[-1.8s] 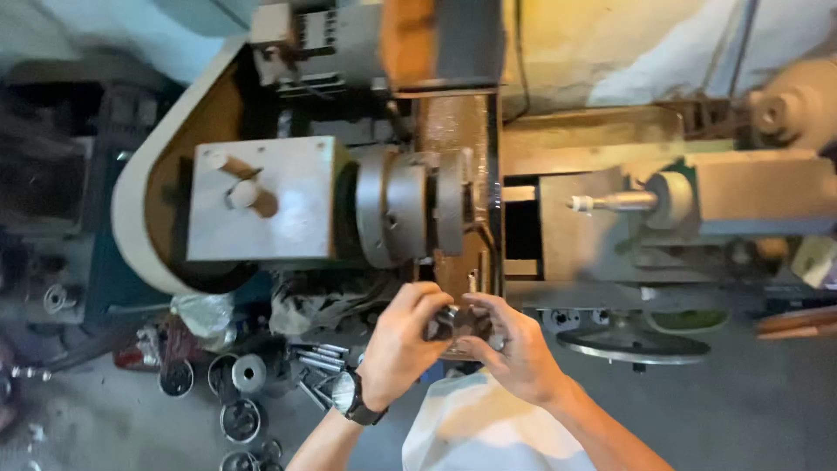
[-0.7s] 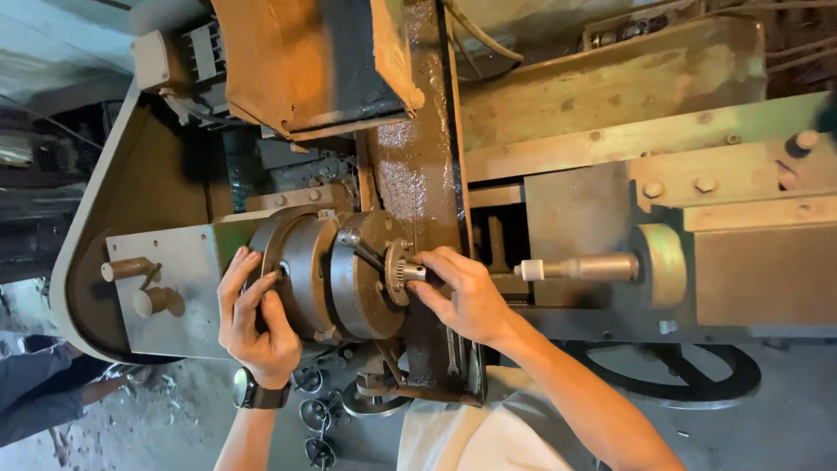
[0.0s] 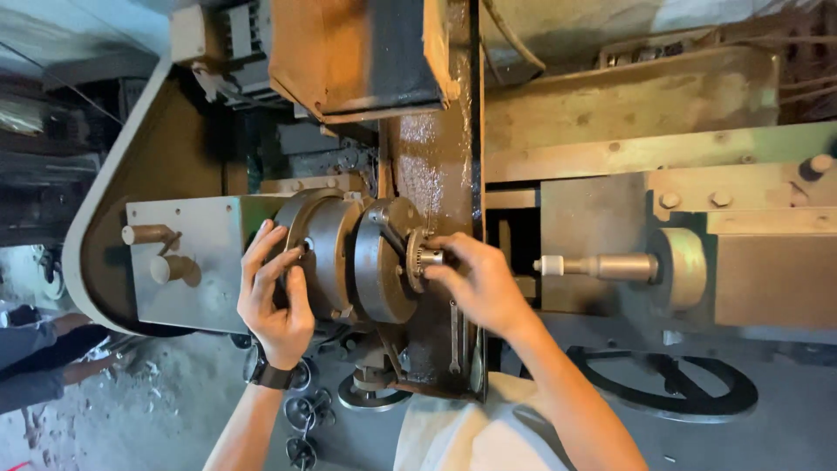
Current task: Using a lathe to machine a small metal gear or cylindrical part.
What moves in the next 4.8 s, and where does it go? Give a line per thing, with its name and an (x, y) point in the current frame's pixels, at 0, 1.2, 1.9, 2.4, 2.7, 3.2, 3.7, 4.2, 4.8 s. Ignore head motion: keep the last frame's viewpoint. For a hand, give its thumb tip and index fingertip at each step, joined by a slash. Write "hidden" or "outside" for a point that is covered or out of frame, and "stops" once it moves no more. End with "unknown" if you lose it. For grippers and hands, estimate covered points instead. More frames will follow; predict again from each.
small metal gear: (420, 258) (408, 292) stops
short shiny metal cylinder: (433, 258) (425, 278) (425, 278) (425, 278) (425, 278) hidden hidden hidden hidden
round steel lathe chuck: (353, 258) (341, 264) (325, 322) (298, 342) (301, 312) (322, 247) (344, 226) (337, 227) (334, 236)
long bent metal wrench: (444, 358) (444, 358) (444, 358) (435, 378) (429, 411) outside (365, 415) (377, 405) (376, 387)
left hand: (290, 266)/(295, 250) (284, 273)/(273, 247) (299, 282)/(269, 256) (303, 299)/(264, 281) (335, 323)/(286, 325) (473, 233)/(472, 209) (468, 200)/(468, 190) (474, 197)/(473, 190) (471, 200)/(470, 197)
right hand: (435, 257)/(438, 232) (430, 167)/(402, 176) (473, 409)/(508, 379) (496, 364)/(509, 351) (491, 361)/(488, 375) (430, 416)/(391, 390) (431, 352)/(417, 333) (428, 350)/(418, 339) (421, 336)/(409, 329)

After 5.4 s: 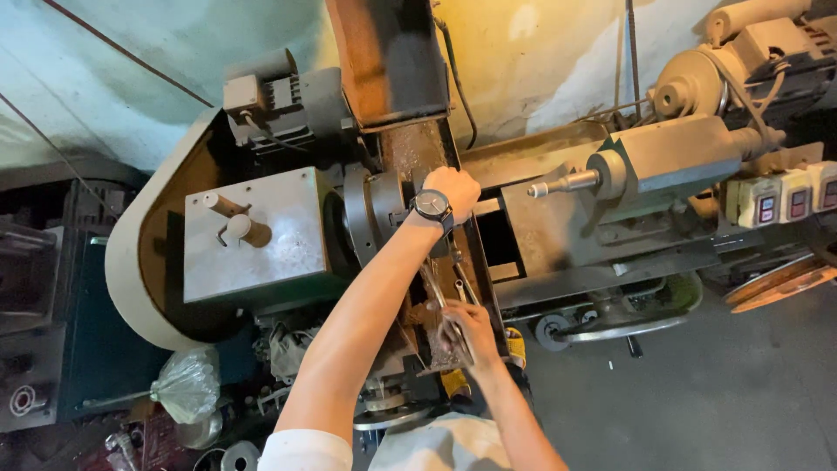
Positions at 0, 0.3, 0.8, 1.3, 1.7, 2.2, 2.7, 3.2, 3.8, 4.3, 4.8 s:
short shiny metal cylinder: hidden hidden hidden hidden hidden (487, 176) (277, 268) hidden hidden hidden hidden
round steel lathe chuck: (383, 209) (385, 213) (384, 210) (386, 211) (384, 212) (383, 236) (383, 236) (383, 236) (383, 236) (383, 236) hidden
long bent metal wrench: (437, 290) (433, 289) (434, 286) (430, 288) (458, 344) (480, 286) (480, 301) stops
green and grey hinged chuck guard: (388, 59) (388, 59) (388, 59) (388, 59) (388, 59) (388, 59) (388, 59) (371, 5) (355, 64) (360, 160) (449, 200)
large spoked handwheel with crank: (621, 326) (621, 326) (621, 326) (621, 326) (621, 326) (621, 326) (621, 326) (621, 326) (621, 326) (585, 346) (614, 370)
sliding spindle carriage with motor and switches: (674, 157) (674, 157) (674, 157) (674, 157) (674, 157) (674, 157) (674, 157) (674, 157) (674, 157) (674, 157) (583, 244)
left hand: (462, 199)/(457, 200) (463, 202)/(461, 201) (467, 209)/(460, 201) (474, 207)/(464, 197) (471, 199)/(465, 201) (485, 185)/(482, 168) (274, 265)/(258, 263) outside (423, 30)/outside (405, 282)/(355, 262) (481, 349)/(421, 342)
right hand: (438, 311)/(428, 320) (439, 305)/(425, 305) (439, 302)/(426, 305) (430, 302)/(421, 308) (502, 368)/(480, 371) (493, 334)/(492, 306) (520, 341)/(511, 325) (520, 326)/(515, 319) (673, 374)/(674, 375) (595, 356)/(595, 351) (557, 390)/(556, 384)

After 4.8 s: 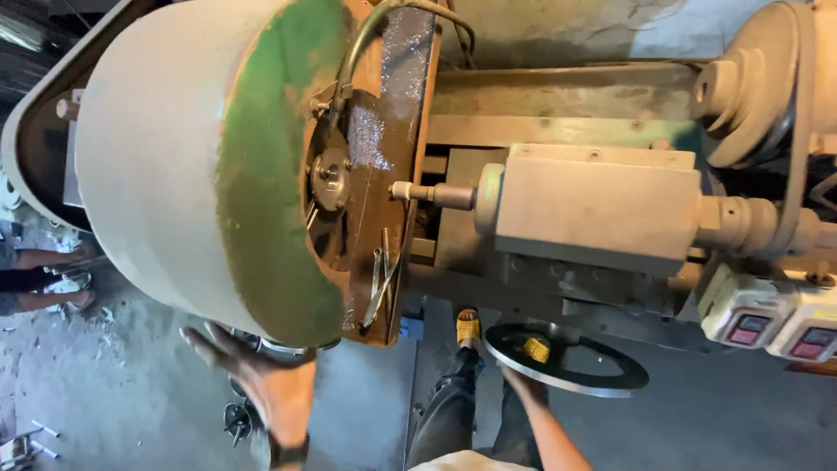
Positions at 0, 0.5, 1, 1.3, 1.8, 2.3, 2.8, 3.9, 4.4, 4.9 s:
green and grey hinged chuck guard: (209, 170) (184, 216) stops
large spoked handwheel with crank: (565, 360) (551, 340) (557, 354) (546, 334) (589, 372) (589, 372) (589, 372) (572, 328) (572, 317) (577, 335)
sliding spindle carriage with motor and switches: (595, 209) (500, 173) (491, 178) (477, 149) (503, 179) (503, 179) (503, 179) (509, 140) (487, 133) (508, 149)
left hand: (320, 330)/(199, 322) (540, 437)/(543, 409) (516, 462)/(515, 435) outside/(573, 447) (663, 277)/(671, 232) (653, 259)/(659, 222) (672, 302)/(677, 257) (560, 255)/(594, 189) (541, 256)/(585, 195) (545, 247)/(596, 193)
right hand: (505, 352)/(511, 345) (561, 392)/(548, 396) (550, 355)/(551, 344) (615, 366)/(621, 361) (710, 275)/(789, 247) (766, 266)/(778, 246) (802, 271)/(786, 262) (624, 358)/(635, 364) (487, 337)/(493, 344) (618, 373)/(621, 381)

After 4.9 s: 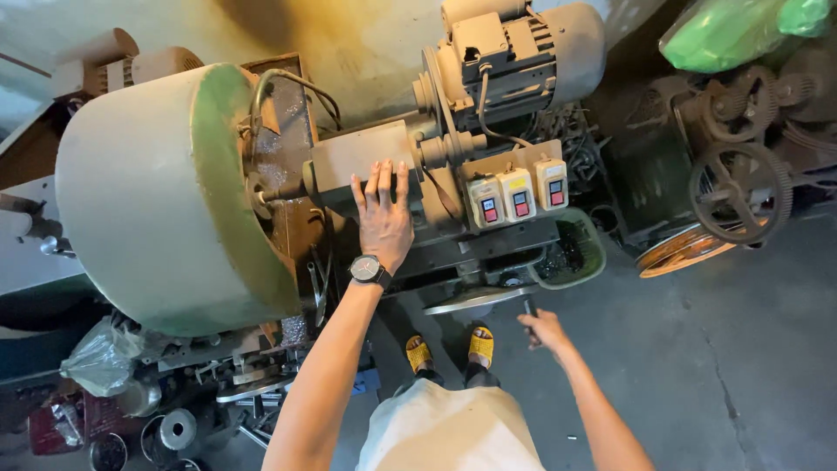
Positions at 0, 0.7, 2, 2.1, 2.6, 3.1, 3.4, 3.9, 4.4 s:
right hand: (520, 318)/(526, 324) (442, 335)/(448, 342) (486, 330)/(490, 335) (452, 335)/(454, 340) (453, 339)/(459, 339) (530, 314)/(534, 319) (486, 332)/(490, 333) (433, 339)/(436, 345) (531, 314)/(531, 320)

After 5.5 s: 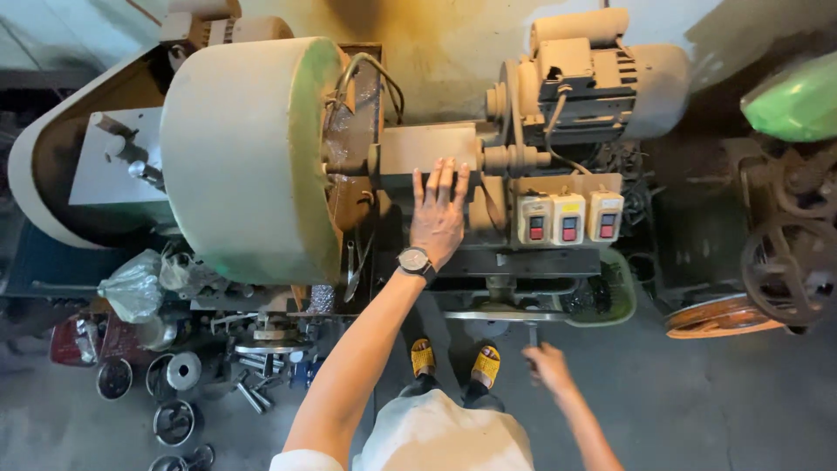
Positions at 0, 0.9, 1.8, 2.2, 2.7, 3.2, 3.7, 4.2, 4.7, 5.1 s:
left hand: (459, 207)/(463, 164) (451, 210)/(462, 164) (463, 215)/(470, 164) (458, 214)/(465, 166) (463, 214)/(467, 165) (467, 208)/(473, 166) (460, 218)/(464, 168) (469, 216)/(460, 166) (465, 219)/(469, 167) (491, 223)/(487, 180)
right hand: (527, 350)/(531, 356) (452, 344)/(453, 352) (553, 343)/(554, 351) (473, 348)/(480, 348) (500, 353)/(503, 359) (556, 348)/(558, 358) (450, 347)/(453, 357) (519, 352)/(517, 355) (556, 346)/(563, 344) (575, 346)/(571, 345)

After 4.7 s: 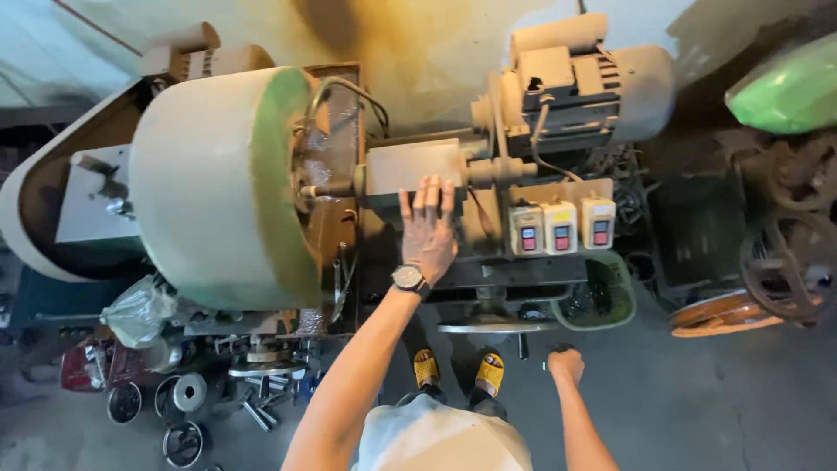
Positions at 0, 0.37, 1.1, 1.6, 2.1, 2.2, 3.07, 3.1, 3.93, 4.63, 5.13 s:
green and grey hinged chuck guard: (222, 190) (222, 190) (222, 190) (222, 190) (222, 190) (222, 190) (222, 190) (222, 190) (197, 195) (234, 123) (255, 84)
large spoked handwheel with crank: (498, 326) (498, 326) (498, 326) (498, 326) (476, 346) (476, 342) (466, 321) (466, 319) (409, 312) stops
sliding spindle carriage with motor and switches: (415, 173) (413, 174) (413, 174) (413, 174) (380, 205) (380, 201) (415, 174) stops
left hand: (448, 232)/(446, 181) (473, 237)/(464, 196) (508, 273)/(522, 235) (479, 302)/(477, 268) (403, 346)/(399, 321) (423, 343)/(421, 320) (436, 341)/(436, 318) (440, 341)/(439, 318) (238, 299)/(188, 284) unknown
right hand: (554, 350)/(562, 348) (572, 350)/(569, 349) (553, 283)/(560, 240) (582, 315)/(612, 302) (445, 360)/(453, 348) (427, 359)/(435, 353) (425, 368)/(424, 365) (431, 369)/(427, 368) (354, 342)/(356, 331) (311, 314)/(313, 304) (311, 300)/(310, 295)

